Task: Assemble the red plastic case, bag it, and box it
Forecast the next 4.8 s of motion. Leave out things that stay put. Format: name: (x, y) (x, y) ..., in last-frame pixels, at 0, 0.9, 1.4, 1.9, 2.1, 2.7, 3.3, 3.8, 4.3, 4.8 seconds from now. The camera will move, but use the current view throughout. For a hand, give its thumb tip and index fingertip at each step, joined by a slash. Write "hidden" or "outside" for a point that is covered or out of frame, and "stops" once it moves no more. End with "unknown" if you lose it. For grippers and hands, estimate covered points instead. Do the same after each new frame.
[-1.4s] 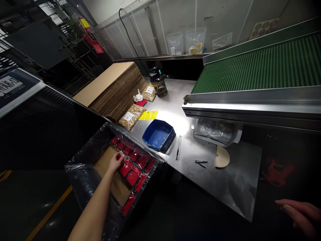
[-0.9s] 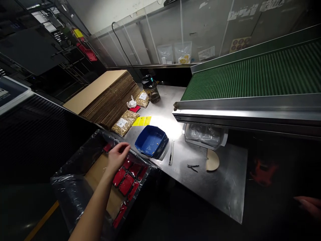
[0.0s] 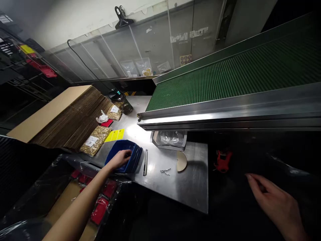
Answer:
small brass threaded insert: hidden (171, 182) (201, 189) (208, 200) (213, 207) (224, 208) (218, 210) hidden hidden hidden
left hand: (134, 156)/(132, 157) (171, 181)/(170, 174) (205, 193)/(200, 189) (210, 201)/(206, 199) (213, 208)/(209, 205) (213, 211)/(212, 205) (214, 218)/(220, 219) (210, 214)/(216, 211) (207, 212)/(218, 216) (202, 213)/(211, 210)
right hand: (249, 180)/(248, 178) (233, 183)/(227, 180) (209, 200)/(206, 188) (214, 200)/(206, 196) (217, 209)/(208, 206) (224, 206)/(221, 208) (219, 210)/(218, 211) (216, 213)/(213, 214) (212, 215)/(208, 213) (208, 210)/(201, 209)

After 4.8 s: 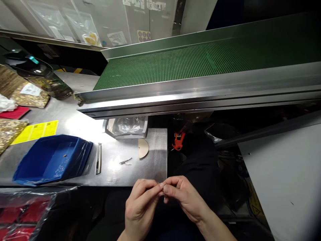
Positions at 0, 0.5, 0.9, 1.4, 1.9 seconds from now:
right hand: (162, 187)/(157, 189) (163, 188)/(158, 185) (163, 191)/(157, 190) (163, 189)/(158, 190) (163, 193)/(161, 195)

